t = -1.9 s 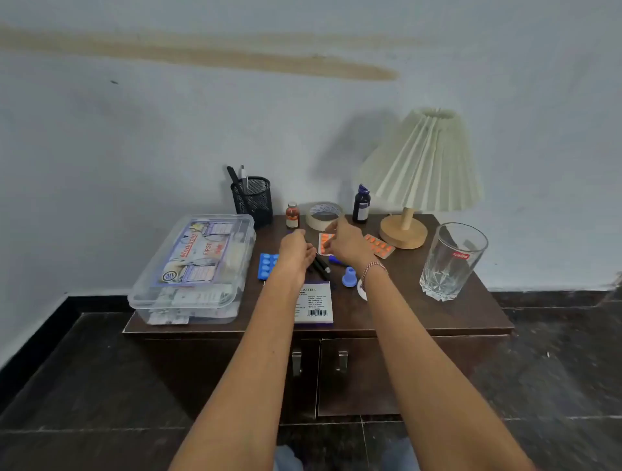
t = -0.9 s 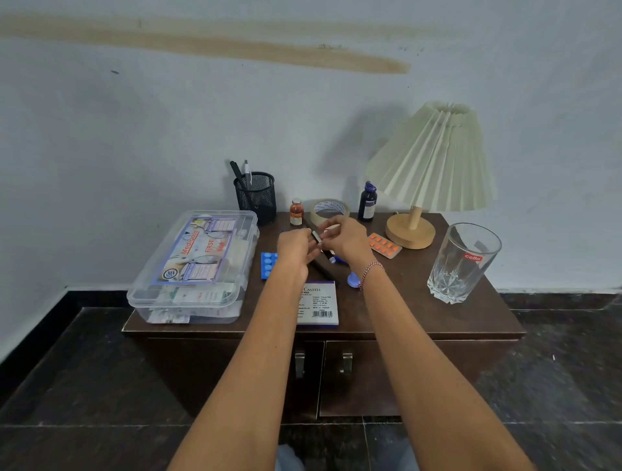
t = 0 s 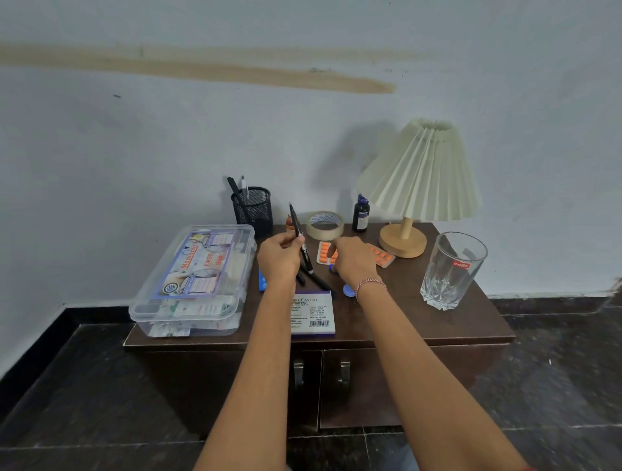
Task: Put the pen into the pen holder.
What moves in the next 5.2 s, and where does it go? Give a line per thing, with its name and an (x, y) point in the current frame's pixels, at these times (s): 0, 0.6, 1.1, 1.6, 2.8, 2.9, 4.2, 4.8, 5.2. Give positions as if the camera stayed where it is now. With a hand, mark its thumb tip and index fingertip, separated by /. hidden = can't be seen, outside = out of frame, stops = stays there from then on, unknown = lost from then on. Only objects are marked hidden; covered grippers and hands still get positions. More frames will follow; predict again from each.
black pen with white markings: (300, 240) (297, 238) (311, 235) (321, 237) (310, 247) (309, 246) (260, 171) (247, 187) (246, 193)
blue pen cap: (332, 268) (331, 234) (355, 217) (358, 213) (315, 215) (313, 214) (264, 147) (246, 167) (245, 176)
left hand: (300, 236)/(295, 233) (300, 237)/(294, 233) (309, 244)/(303, 235) (317, 246)/(314, 237) (312, 243)/(309, 236) (311, 242)/(308, 236) (263, 172)/(263, 166) (252, 175)/(252, 181) (250, 171)/(251, 181)
right hand: (341, 262)/(334, 248) (326, 225)/(319, 218) (361, 209)/(351, 207) (354, 208)/(363, 203) (298, 261)/(315, 194) (298, 258)/(311, 195) (271, 160)/(269, 140) (254, 172)/(255, 163) (255, 184)/(255, 171)

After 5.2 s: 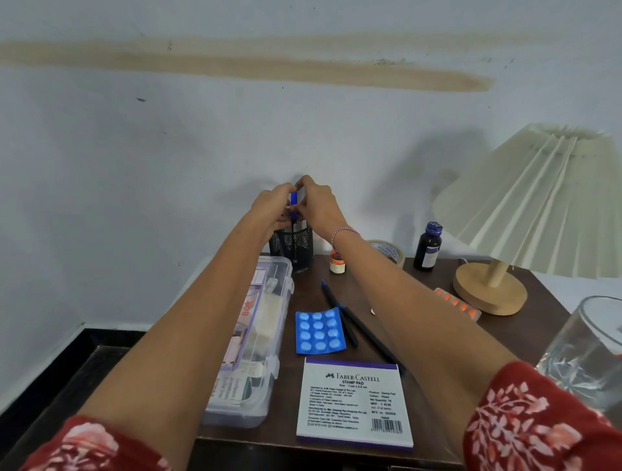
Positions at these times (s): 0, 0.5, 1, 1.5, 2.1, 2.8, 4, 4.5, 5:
black pen with white markings: (294, 227) (313, 249) stops
blue pen cap: (294, 203) (306, 208) stops
black pen with blue tip: (370, 337) (370, 337) (370, 337) (370, 337) (370, 337) (373, 314) (366, 289) (358, 287) (355, 291)
black pen cap: hidden hidden hidden hidden hidden hidden (412, 292) (418, 266) (414, 268)
left hand: (294, 191)/(294, 203) (292, 187)/(293, 200) (324, 218)/(318, 229) (373, 268)/(388, 282) (361, 296)/(366, 312) (362, 296)/(353, 298) (370, 294)/(363, 279) (358, 292)/(352, 274) (351, 295)/(350, 276)
right hand: (297, 207)/(298, 190) (299, 193)/(304, 181) (334, 219)/(340, 208) (392, 277)/(385, 265) (398, 317)/(382, 303) (376, 316)/(372, 297) (422, 300)/(404, 270) (419, 270)/(408, 242) (428, 261)/(418, 253)

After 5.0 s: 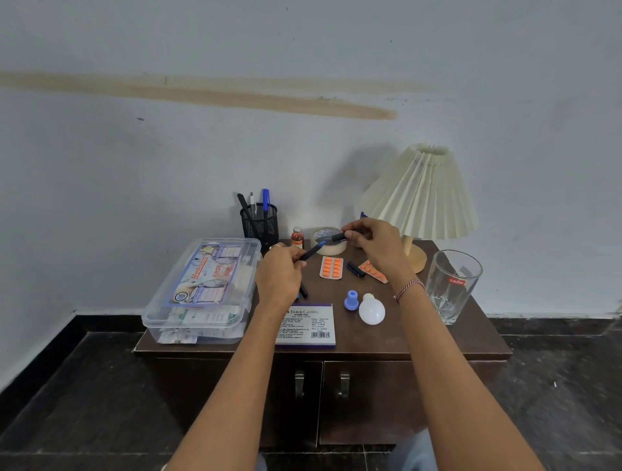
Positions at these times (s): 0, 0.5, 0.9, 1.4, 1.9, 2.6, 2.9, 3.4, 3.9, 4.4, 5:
black pen with blue tip: (304, 256) (311, 260) (313, 261) (310, 263) (312, 262) (281, 216) (268, 190) (269, 210) (266, 218) stops
black pen cap: (339, 237) (338, 247) (322, 233) (315, 231) (316, 230) (279, 184) (272, 160) (270, 186) (264, 197) stops
left hand: (301, 258)/(301, 246) (305, 258)/(311, 248) (316, 258)/(311, 249) (312, 255)/(311, 249) (311, 254)/(311, 246) (276, 206)/(276, 201) (261, 172)/(273, 177) (258, 181)/(263, 194) (259, 182)/(263, 192) (272, 210)/(278, 219) (285, 238)/(290, 249)
right hand: (347, 232)/(343, 228) (336, 242)/(342, 230) (314, 259)/(322, 220) (300, 279)/(312, 213) (305, 274)/(314, 215) (278, 211)/(279, 175) (271, 178)/(274, 156) (270, 199)/(273, 183) (275, 192)/(275, 185) (306, 206)/(297, 205) (308, 268)/(302, 260)

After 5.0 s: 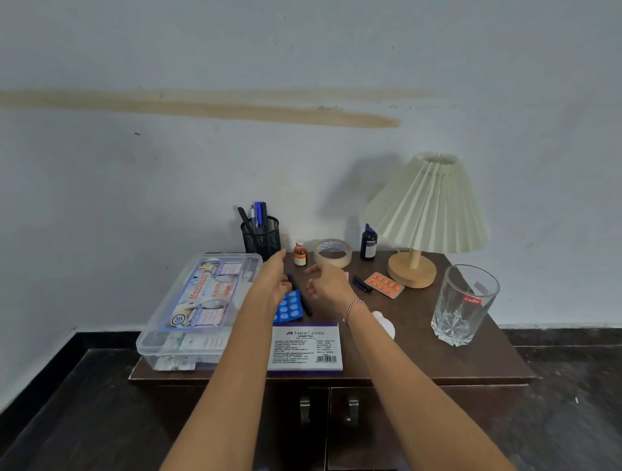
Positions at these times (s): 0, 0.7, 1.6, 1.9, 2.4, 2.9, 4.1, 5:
black pen with blue tip: (300, 295) (300, 295) (311, 273) (308, 268) (306, 272) (315, 275) (305, 268) (305, 267)
black pen cap: (362, 285) (362, 285) (362, 285) (362, 285) (362, 285) (358, 282) (327, 237) (320, 242)
left hand: (287, 253)/(292, 264) (289, 258)/(285, 267) (303, 273)/(300, 266) (308, 260)/(305, 260) (309, 262)/(304, 256) (321, 267)/(314, 259) (312, 270)/(301, 261) (313, 268)/(302, 260)
right hand: (311, 284)/(305, 275) (311, 282)/(304, 275) (312, 272)/(312, 258) (314, 264)/(307, 252) (380, 276)/(369, 268) (359, 284)/(353, 278) (328, 232)/(333, 224) (327, 239)/(325, 228)

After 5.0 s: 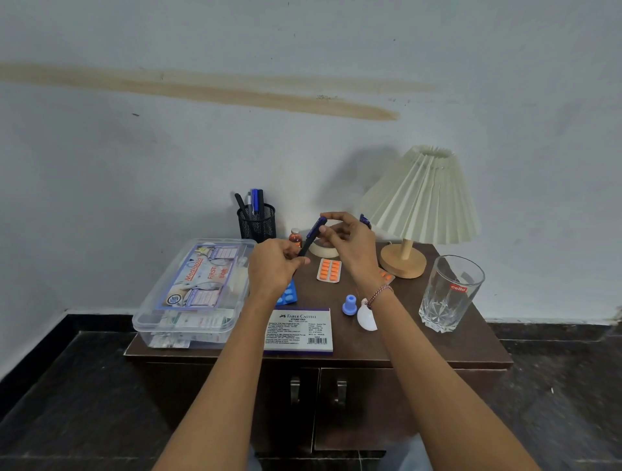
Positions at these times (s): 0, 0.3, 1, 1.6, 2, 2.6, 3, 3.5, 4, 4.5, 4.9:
black pen with blue tip: (301, 254) (296, 265) (298, 266) (298, 270) (298, 259) (270, 194) (267, 205) (267, 218) stops
black pen cap: (317, 229) (306, 235) (301, 239) (300, 238) (299, 226) (275, 168) (266, 179) (267, 196) stops
left hand: (309, 256)/(299, 247) (310, 255)/(295, 243) (304, 256)/(295, 247) (308, 259)/(295, 251) (305, 244)/(297, 242) (270, 172)/(275, 178) (262, 170)/(266, 190) (259, 179)/(262, 195) (253, 181)/(260, 197) (265, 194)/(271, 203) (279, 192)/(291, 206)
right hand: (324, 228)/(322, 216) (307, 260)/(308, 217) (289, 277)/(301, 222) (288, 275)/(299, 222) (291, 262)/(298, 208) (275, 180)/(278, 162) (271, 182)/(267, 175) (271, 198)/(268, 187) (277, 194)/(275, 184) (282, 186)/(277, 187) (306, 192)/(299, 194)

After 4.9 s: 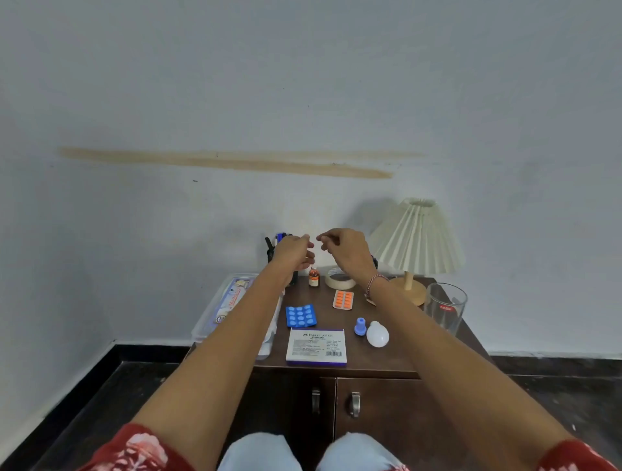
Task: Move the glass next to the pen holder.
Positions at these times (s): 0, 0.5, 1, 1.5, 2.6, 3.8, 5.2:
clear drinking glass: (444, 309) (444, 309) (444, 309) (455, 319) (419, 293) (253, 244) (251, 261)
left hand: (305, 236)/(314, 246) (370, 262)/(379, 272) (435, 290)/(431, 292) (439, 295)/(431, 295) (405, 268)/(396, 283) (238, 234)/(240, 238) (236, 258)/(240, 249)
right hand: (325, 235)/(320, 237) (395, 259)/(389, 261) (492, 283)/(487, 291) (472, 291)/(476, 309) (446, 270)/(451, 272) (267, 233)/(269, 231) (269, 263)/(255, 248)

